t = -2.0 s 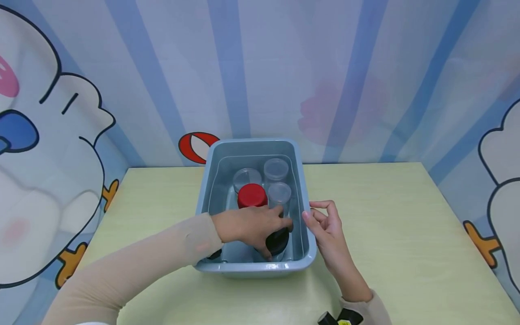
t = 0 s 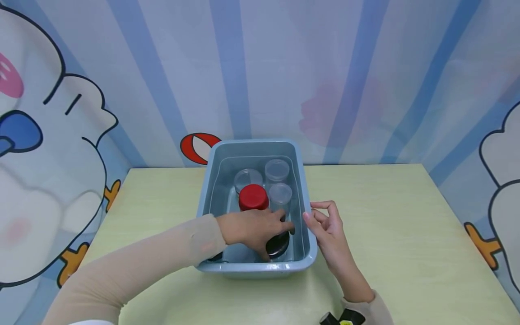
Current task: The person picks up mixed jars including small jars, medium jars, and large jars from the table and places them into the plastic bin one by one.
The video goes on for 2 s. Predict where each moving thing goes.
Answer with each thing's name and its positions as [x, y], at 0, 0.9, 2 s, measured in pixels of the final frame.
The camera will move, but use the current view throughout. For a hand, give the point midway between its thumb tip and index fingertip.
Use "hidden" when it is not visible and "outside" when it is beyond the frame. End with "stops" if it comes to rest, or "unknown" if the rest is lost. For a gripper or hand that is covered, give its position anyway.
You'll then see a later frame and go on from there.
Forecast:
left hand: [281, 240] [286, 224] unknown

